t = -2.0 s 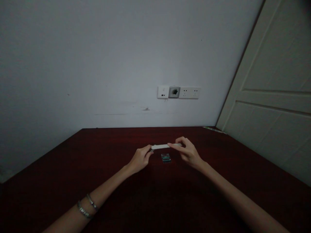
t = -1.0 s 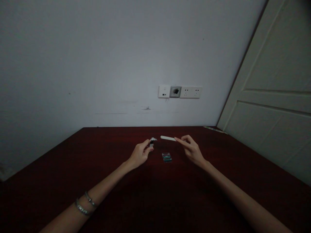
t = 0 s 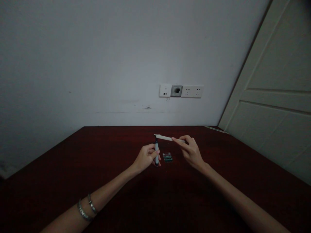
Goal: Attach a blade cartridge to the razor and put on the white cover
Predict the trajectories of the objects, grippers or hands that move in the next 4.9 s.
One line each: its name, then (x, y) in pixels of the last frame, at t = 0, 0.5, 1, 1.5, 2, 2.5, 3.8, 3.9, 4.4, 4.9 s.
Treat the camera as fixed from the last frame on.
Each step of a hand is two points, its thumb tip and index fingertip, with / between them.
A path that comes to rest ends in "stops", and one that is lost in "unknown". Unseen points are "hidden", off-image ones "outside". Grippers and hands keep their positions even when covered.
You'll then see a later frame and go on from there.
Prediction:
white toothbrush: (173, 140) (174, 139) (179, 137) (168, 152) (164, 166) (170, 155) (165, 162) (163, 166) (166, 163) (168, 160)
left hand: (162, 151)/(160, 153) (163, 151)/(160, 154) (162, 151)/(160, 154) (159, 151)/(158, 153) (160, 151)/(159, 152) (160, 152)/(160, 153) (159, 151)/(160, 153) (158, 151)/(159, 153) stops
right hand: (182, 144)/(173, 138) (181, 144)/(173, 137) (184, 142)/(178, 134) (168, 153)/(166, 158) (165, 161)/(162, 169) (168, 159)/(165, 166) (165, 162)/(163, 171) (165, 162)/(163, 171) (166, 163)/(164, 172) (167, 165)/(164, 174)

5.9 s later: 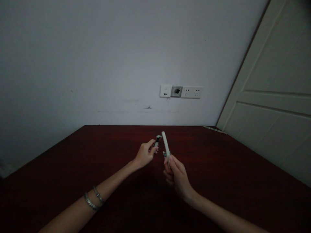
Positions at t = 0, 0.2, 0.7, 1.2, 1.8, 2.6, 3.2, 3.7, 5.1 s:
grey and black razor handle: (156, 144) (155, 142) (151, 142) (151, 145) (151, 146) (154, 148) (154, 149) (158, 148) (159, 150)
white toothbrush: (169, 156) (164, 164) (176, 143) (169, 151) (175, 151) (170, 156) (177, 151) (176, 146) (175, 145)
left hand: (156, 147)/(158, 147) (155, 146)/(158, 146) (148, 142)/(152, 139) (148, 144)/(153, 143) (148, 145)/(153, 143) (149, 146)/(155, 144) (149, 147)/(156, 145) (160, 151)/(160, 152) (161, 151)/(160, 154)
right hand: (167, 160)/(164, 170) (166, 162)/(162, 171) (175, 143)/(175, 147) (172, 149)/(171, 153) (173, 152)/(172, 155) (173, 153)/(172, 157) (174, 152)/(174, 155) (176, 146)/(176, 149) (177, 146)/(176, 146)

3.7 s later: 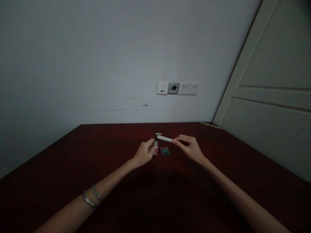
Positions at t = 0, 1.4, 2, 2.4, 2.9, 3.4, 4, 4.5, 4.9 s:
white toothbrush: (174, 142) (173, 140) (178, 140) (170, 146) (164, 148) (165, 145) (167, 142) (166, 147) (162, 150)
left hand: (158, 147)/(158, 148) (159, 147)/(159, 150) (159, 146)/(159, 148) (159, 144)/(163, 147) (155, 140)/(155, 147) (156, 140)/(155, 146) (157, 143)/(156, 149) (156, 142)/(155, 147) (155, 143)/(153, 147)
right hand: (174, 141)/(174, 144) (175, 142)/(174, 142) (178, 140)/(177, 141) (169, 142)/(167, 149) (165, 146)/(163, 152) (165, 146)/(163, 152) (166, 144)/(164, 150) (166, 145)/(164, 152) (163, 148)/(161, 155)

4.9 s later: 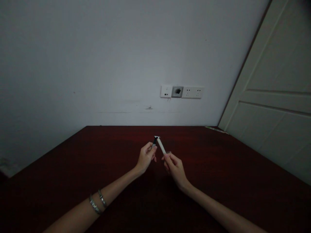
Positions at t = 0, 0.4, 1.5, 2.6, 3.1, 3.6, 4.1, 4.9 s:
grey and black razor handle: (154, 146) (153, 145) (159, 141) (158, 142) (158, 141) (155, 138) (155, 139) (152, 145)
white toothbrush: (165, 155) (165, 154) (170, 149) (165, 156) (167, 149) (165, 152) (166, 148) (172, 141)
left hand: (158, 147)/(156, 151) (158, 146)/(156, 149) (162, 141)/(162, 143) (159, 142)/(159, 148) (160, 142)/(159, 147) (159, 140)/(159, 142) (159, 141)/(158, 142) (156, 145)/(155, 150)
right hand: (166, 153)/(164, 159) (165, 154)/(162, 159) (169, 150)/(166, 156) (166, 153)/(163, 160) (166, 151)/(163, 158) (164, 152)/(162, 158) (165, 151)/(162, 155) (171, 141)/(171, 144)

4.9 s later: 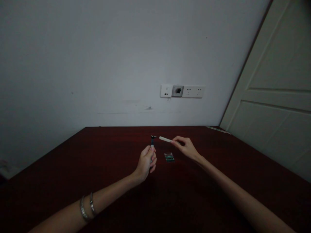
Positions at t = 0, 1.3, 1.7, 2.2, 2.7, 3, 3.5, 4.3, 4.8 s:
grey and black razor handle: (152, 147) (154, 147) (156, 149) (153, 147) (154, 145) (154, 146) (153, 145) (154, 149) (158, 150)
white toothbrush: (173, 142) (174, 143) (180, 140) (172, 145) (175, 145) (170, 148) (173, 145) (166, 160) (165, 157)
left hand: (156, 147)/(155, 152) (156, 147)/(156, 153) (158, 147)/(159, 151) (154, 146)/(160, 144) (153, 146)/(159, 143) (153, 147)/(159, 143) (152, 146)/(156, 144) (157, 148)/(159, 151) (159, 150)/(160, 153)
right hand: (171, 142)/(172, 145) (173, 143)/(172, 145) (178, 139)/(178, 143) (171, 144)/(174, 150) (172, 145)/(174, 148) (169, 147)/(171, 150) (171, 145)/(172, 147) (164, 157)/(163, 164) (163, 157)/(163, 166)

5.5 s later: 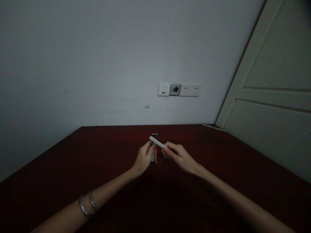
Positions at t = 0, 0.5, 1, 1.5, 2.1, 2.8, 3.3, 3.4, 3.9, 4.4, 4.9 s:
grey and black razor handle: (153, 150) (153, 147) (154, 146) (155, 146) (154, 145) (147, 141) (149, 141) (150, 142) stops
white toothbrush: (165, 148) (175, 141) (178, 140) (176, 145) (177, 146) (177, 151) (173, 168) stops
left hand: (156, 145)/(157, 150) (155, 145)/(156, 148) (155, 147)/(157, 149) (155, 148)/(158, 150) (153, 146)/(157, 147) (149, 138)/(151, 139) (153, 140)/(153, 141) (153, 140)/(154, 142) (154, 141)/(155, 141) (155, 137)/(157, 137) (155, 140)/(156, 140)
right hand: (164, 149)/(164, 156) (173, 142)/(174, 147) (177, 140)/(178, 148) (173, 146)/(175, 153) (175, 146)/(177, 154) (176, 151)/(175, 156) (171, 169)/(166, 167) (170, 169)/(165, 168) (170, 170)/(164, 166) (170, 149)/(168, 151) (168, 154)/(167, 155)

